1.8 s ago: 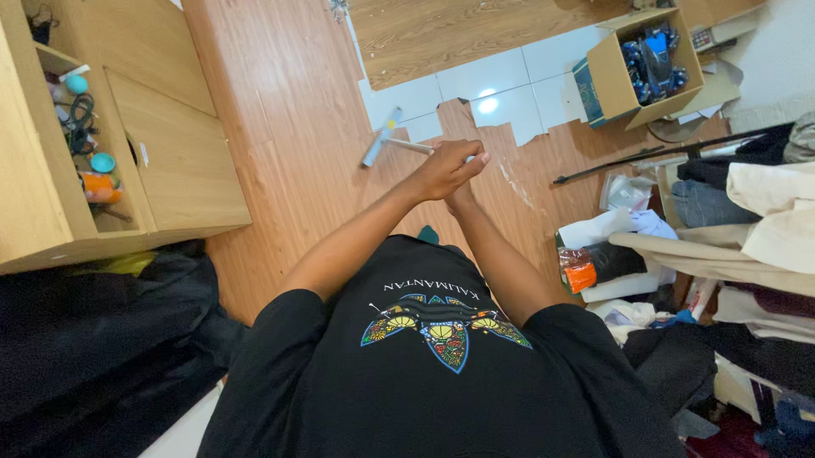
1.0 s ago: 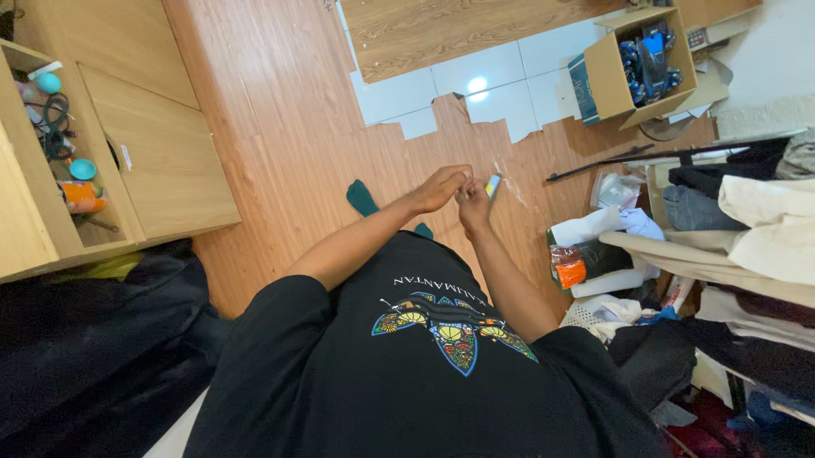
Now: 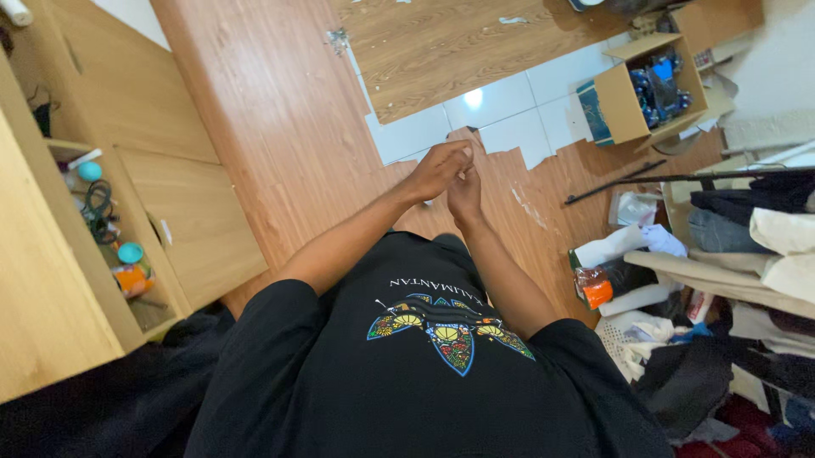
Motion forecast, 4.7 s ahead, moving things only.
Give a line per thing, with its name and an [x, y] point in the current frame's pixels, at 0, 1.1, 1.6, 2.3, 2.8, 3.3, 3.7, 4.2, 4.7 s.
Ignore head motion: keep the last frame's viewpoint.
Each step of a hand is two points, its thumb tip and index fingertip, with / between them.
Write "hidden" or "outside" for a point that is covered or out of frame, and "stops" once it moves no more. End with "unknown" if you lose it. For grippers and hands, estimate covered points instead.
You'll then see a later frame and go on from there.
light blue broom: [429, 201] [368, 91] [508, 67] [503, 17] outside [520, 1] outside outside outside
left hand: [464, 158]/[462, 166] [471, 119]/[464, 120] [510, 29]/[510, 42] [499, 8]/[500, 21] outside outside outside outside outside
right hand: [444, 169]/[449, 159] [421, 121]/[427, 109] [488, 76]/[494, 69] [476, 54]/[478, 40] [452, 13]/[454, 2] [465, 22]/[469, 11] [407, 3]/outside outside outside

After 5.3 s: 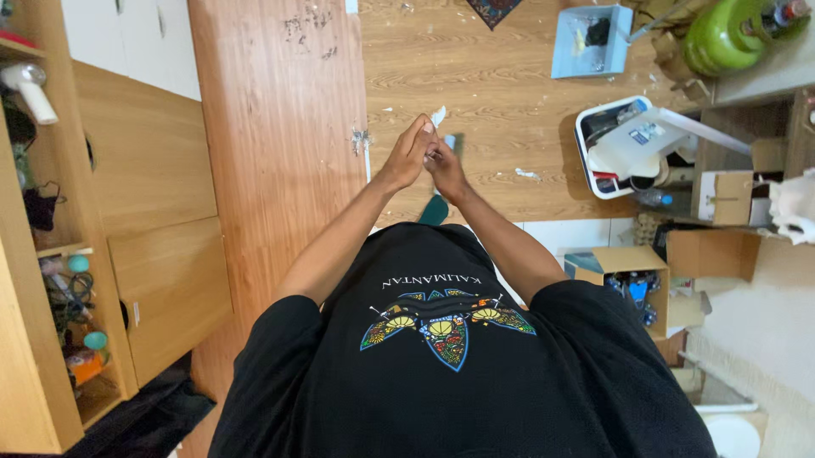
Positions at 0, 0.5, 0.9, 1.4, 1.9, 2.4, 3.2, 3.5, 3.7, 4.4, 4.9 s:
light blue broom: [450, 145] [372, 112] [458, 107] [549, 102] [604, 60] [702, 7] outside outside outside [517, 60] [403, 104]
light blue long-handled dustpan: [591, 41] [591, 41] [591, 41] [591, 41] [591, 41] outside outside outside outside [486, 48] [382, 136]
left hand: [428, 125]/[432, 140] [491, 114]/[484, 119] [561, 100]/[547, 111] [651, 30]/[660, 25] outside outside outside outside outside outside [292, 121]/[275, 125]
right hand: [421, 159]/[425, 152] [426, 132]/[426, 121] [503, 122]/[502, 114] [601, 78]/[614, 65] [727, 6]/[754, 3] outside outside outside outside outside [363, 65]/[353, 68]

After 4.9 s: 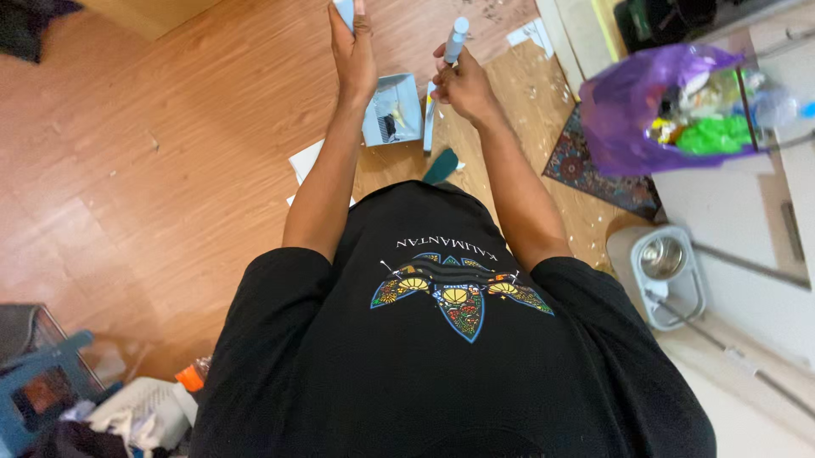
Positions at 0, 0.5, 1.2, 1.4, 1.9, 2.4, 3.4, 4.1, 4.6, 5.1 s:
light blue broom: [429, 117] outside outside outside outside outside outside outside outside outside
light blue long-handled dustpan: [392, 109] [354, 48] [327, 34] [318, 36] [318, 41] [288, 9] [281, 8] outside outside [190, 38]
left hand: [360, 9]/outside outside outside outside outside outside outside outside outside outside
right hand: [445, 62]/[439, 54] outside [411, 29]/[410, 33] [369, 50]/[366, 54] [336, 47]/[334, 51] outside [282, 8]/[286, 12] outside outside [203, 10]/[207, 15]

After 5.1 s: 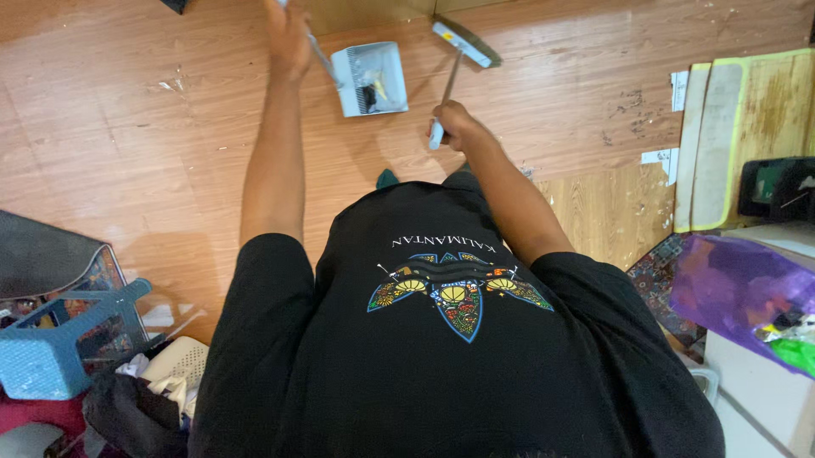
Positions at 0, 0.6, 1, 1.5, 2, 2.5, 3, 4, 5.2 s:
light blue broom: [461, 46] [424, 61] [404, 72] [435, 64] [466, 45] [656, 59] [586, 84] [655, 59] [427, 79]
light blue long-handled dustpan: [369, 79] [328, 96] [318, 103] [349, 86] stops
left hand: outside [251, 17]/[228, 5] [245, 28]/[210, 14] [414, 88]/[406, 58] [522, 32]/[515, 45] [591, 42]/[588, 60] [551, 19]/[547, 41] [593, 50]/[591, 66] [501, 81]/[486, 96]
right hand: [433, 110]/[431, 111] [387, 86]/[387, 89] [379, 66]/[376, 79] [416, 45]/[403, 57] [492, 56]/[486, 42] [584, 71]/[585, 52] [532, 63]/[529, 47] [577, 72]/[571, 60] [450, 112]/[447, 97]

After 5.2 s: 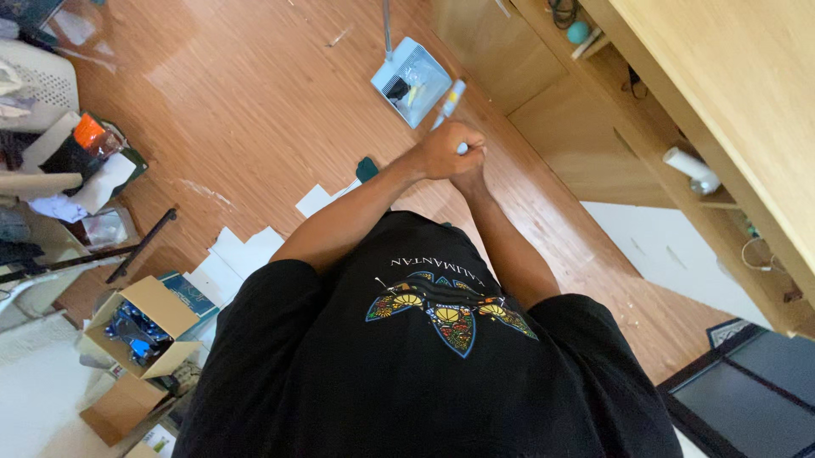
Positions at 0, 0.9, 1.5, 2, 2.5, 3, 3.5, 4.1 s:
light blue broom: [447, 108] [413, 117] [410, 85] [408, 38] outside outside outside outside
light blue long-handled dustpan: [411, 81] [411, 81] [411, 80] [409, 76] [384, 55] outside outside outside
left hand: [479, 156]/[462, 154] [465, 89]/[449, 86] outside outside outside outside outside outside
right hand: [438, 152]/[447, 142] [449, 85]/[450, 75] [404, 8]/outside outside outside outside outside outside

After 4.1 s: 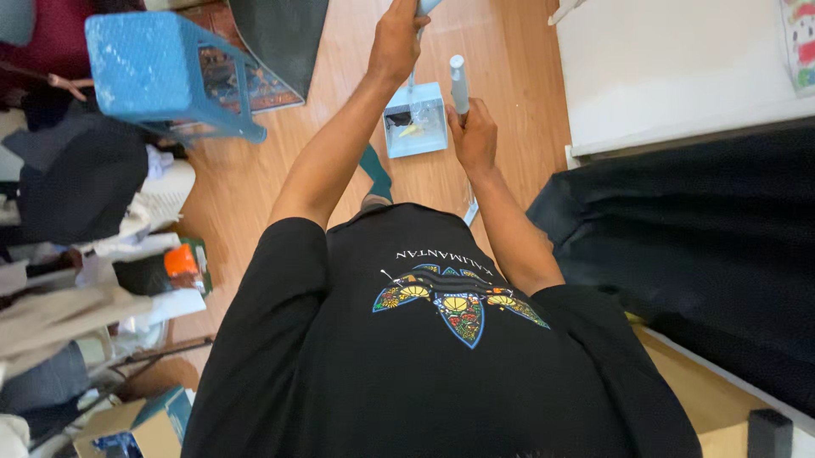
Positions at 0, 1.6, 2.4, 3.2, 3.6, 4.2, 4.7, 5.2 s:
light blue broom: [471, 211] outside outside outside outside outside [415, 120] [428, 56]
light blue long-handled dustpan: [415, 120] outside outside stops
left hand: [418, 21]/outside outside outside outside outside outside [412, 21]/[400, 24] [420, 17]/[406, 24]
right hand: [447, 108]/[458, 105] outside outside outside outside outside [404, 84]/[414, 84] [405, 57]/[413, 49]

